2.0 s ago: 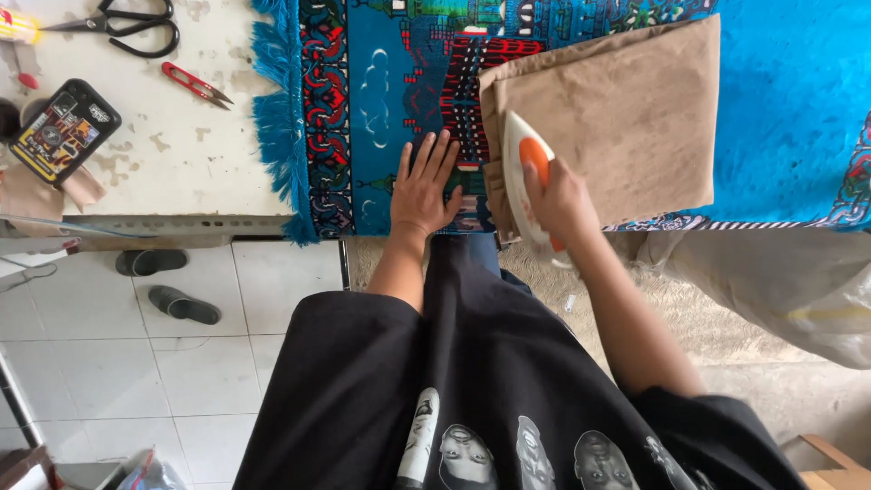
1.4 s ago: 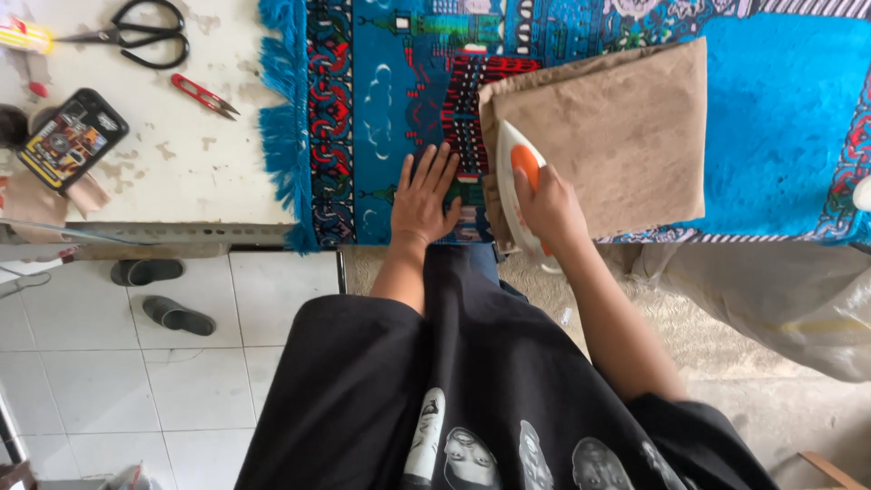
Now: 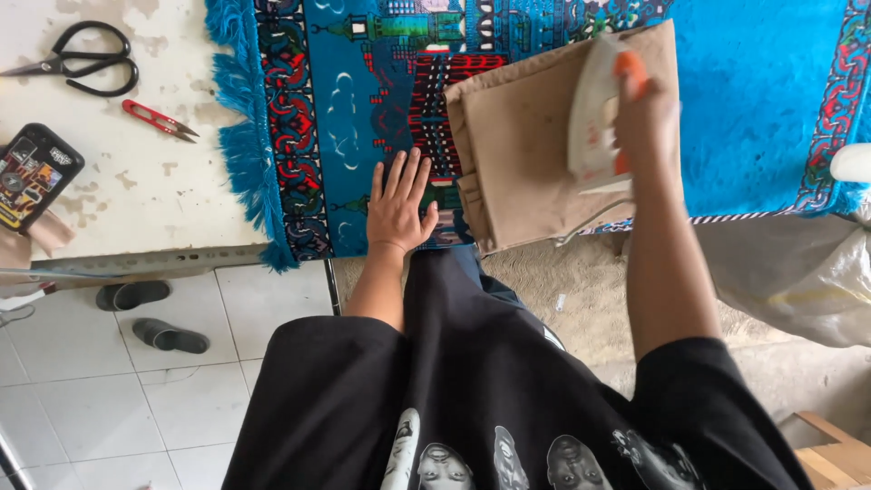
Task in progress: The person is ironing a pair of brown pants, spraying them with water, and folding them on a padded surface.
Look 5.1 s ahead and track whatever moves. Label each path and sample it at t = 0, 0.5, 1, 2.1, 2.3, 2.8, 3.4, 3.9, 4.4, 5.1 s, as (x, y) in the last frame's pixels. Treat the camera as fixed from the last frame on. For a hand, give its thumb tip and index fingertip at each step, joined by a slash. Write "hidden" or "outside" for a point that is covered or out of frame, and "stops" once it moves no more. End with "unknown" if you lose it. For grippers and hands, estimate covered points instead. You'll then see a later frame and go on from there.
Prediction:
white and orange clothes iron: (607, 116) (532, 175) (638, 184) (671, 182) (600, 204) (684, 158) (635, 165) (617, 176) (609, 133) (611, 99)
left hand: (436, 201)/(429, 159) (433, 201)/(431, 157) (434, 200)/(430, 157) (523, 182)/(521, 134) (524, 184)/(520, 133) (523, 185)/(512, 132) (510, 216)/(500, 176) (525, 121)/(514, 74) (515, 115)/(497, 80) (521, 204)/(504, 165)
right hand: (622, 66)/(624, 100) (535, 155)/(542, 166) (654, 167)/(647, 187) (697, 162)/(680, 178) (612, 187)/(605, 213) (707, 132)/(696, 160) (630, 155)/(642, 163) (610, 155)/(615, 174) (609, 98)/(613, 134) (614, 64)/(612, 99)

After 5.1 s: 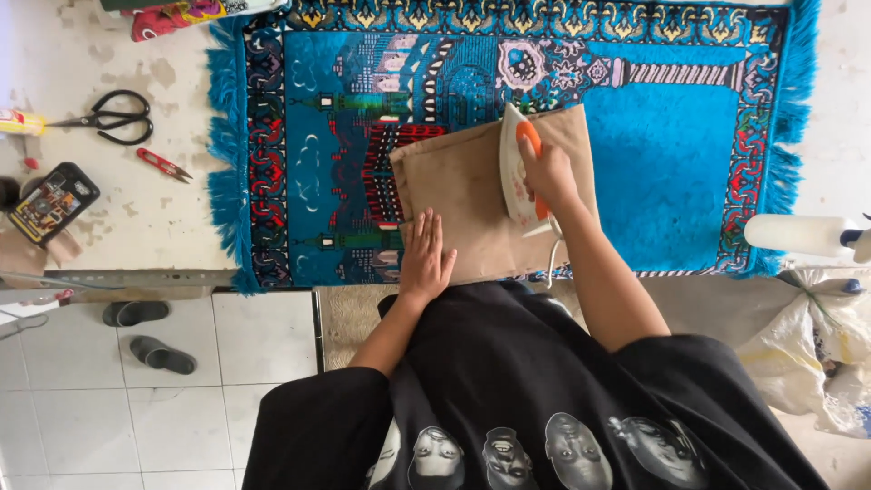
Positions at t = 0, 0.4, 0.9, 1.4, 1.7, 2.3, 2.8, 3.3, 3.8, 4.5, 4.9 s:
white and orange clothes iron: (524, 166) (531, 242) (526, 216) (524, 169) (527, 210) (535, 151) (546, 248) (545, 184) (581, 189) (587, 229) (594, 141)
left hand: (455, 250)/(439, 215) (432, 264)/(419, 230) (432, 270)/(418, 232) stops
right hand: (522, 139)/(528, 166) (529, 221)/(540, 242) (523, 201)/(536, 216) (521, 143)/(532, 159) (526, 189)/(538, 208) (536, 122)/(542, 132) (543, 231)/(557, 241) (540, 145)/(554, 159) (579, 161)/(596, 177) (587, 210)/(596, 225) (603, 96)/(603, 121)

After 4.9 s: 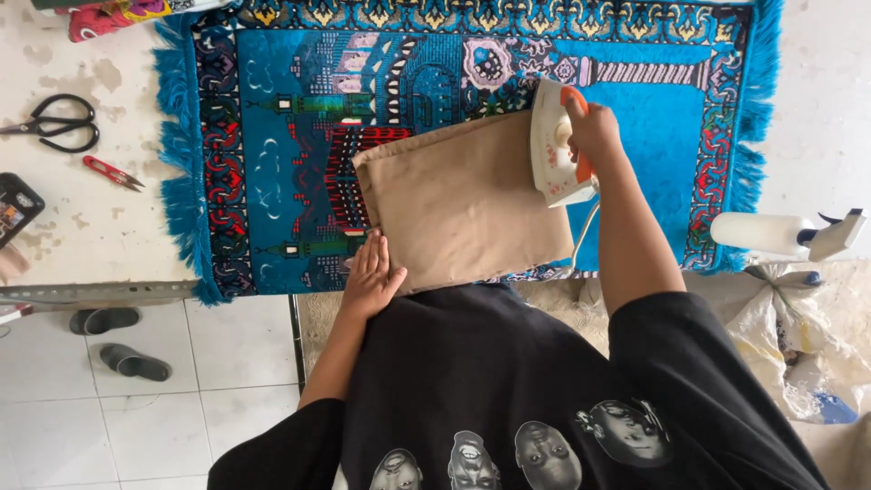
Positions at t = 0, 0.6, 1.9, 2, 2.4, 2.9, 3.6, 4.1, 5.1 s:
white and orange clothes iron: (561, 142) (572, 221) (559, 142) (552, 175) (545, 227) (551, 187) (554, 146) (557, 262) (556, 264)
right hand: (568, 96)/(570, 121) (580, 196)/(582, 212) (563, 106)/(567, 132) (551, 144)/(559, 166) (545, 209)/(556, 225) (549, 161)/(557, 187) (561, 100)/(565, 126) (551, 249)/(566, 263) (552, 256)/(568, 269)

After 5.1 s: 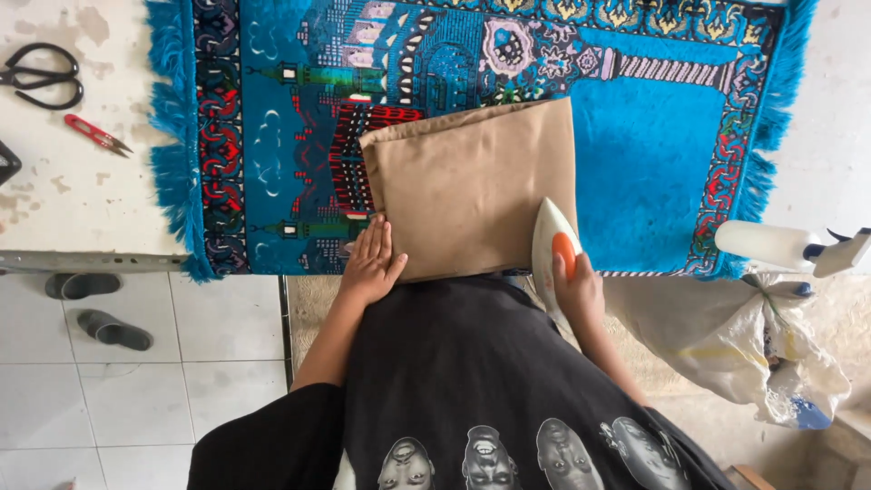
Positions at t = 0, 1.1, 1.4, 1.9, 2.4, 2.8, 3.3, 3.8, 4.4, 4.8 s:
white and orange clothes iron: (558, 261) (562, 253) (558, 183) (561, 199) (556, 182) (550, 189) (542, 200) (538, 215) (520, 169) (517, 200)
right hand: (555, 253)/(570, 266) (561, 243)/(576, 259) (558, 149)/(566, 172) (566, 173)/(568, 195) (564, 144)/(569, 162) (556, 154)/(557, 171) (551, 174)/(551, 195) (541, 192)/(542, 210) (521, 137)/(528, 151) (515, 174)/(521, 185)

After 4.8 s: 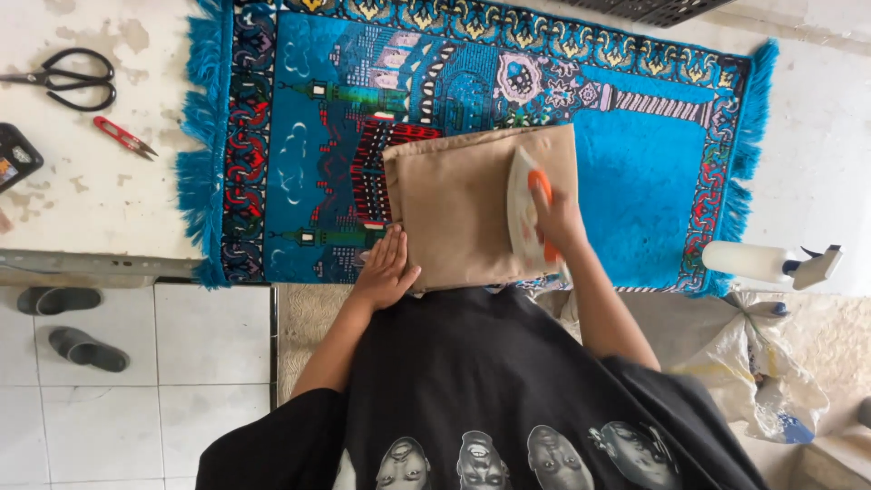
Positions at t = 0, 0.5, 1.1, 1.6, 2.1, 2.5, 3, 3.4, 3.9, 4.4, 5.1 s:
white and orange clothes iron: (532, 210) (527, 241) (518, 225) (514, 225) (505, 188) (515, 283) (492, 158) (511, 271) (495, 195) (503, 234) (477, 160)
right hand: (532, 184)/(534, 197) (530, 219)/(533, 230) (522, 208)/(525, 225) (519, 209)/(519, 228) (506, 161)/(509, 188) (513, 276)/(521, 291) (490, 121)/(494, 146) (510, 260)/(519, 278) (490, 173)/(498, 193) (498, 215)/(506, 236) (470, 130)/(479, 150)

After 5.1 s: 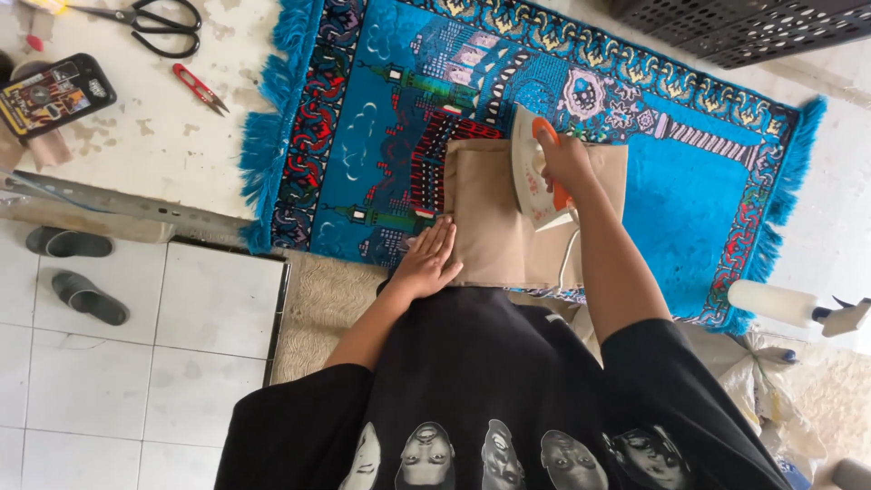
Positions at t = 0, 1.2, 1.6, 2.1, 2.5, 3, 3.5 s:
white and orange clothes iron: (539, 166) (533, 171) (553, 292) (533, 181) (536, 242) (532, 252) (510, 199)
right hand: (539, 136)/(541, 156) (530, 140)/(534, 158) (550, 292)/(560, 304) (530, 149)/(532, 167) (537, 225)/(539, 240) (528, 235)/(535, 249) (508, 169)/(516, 198)

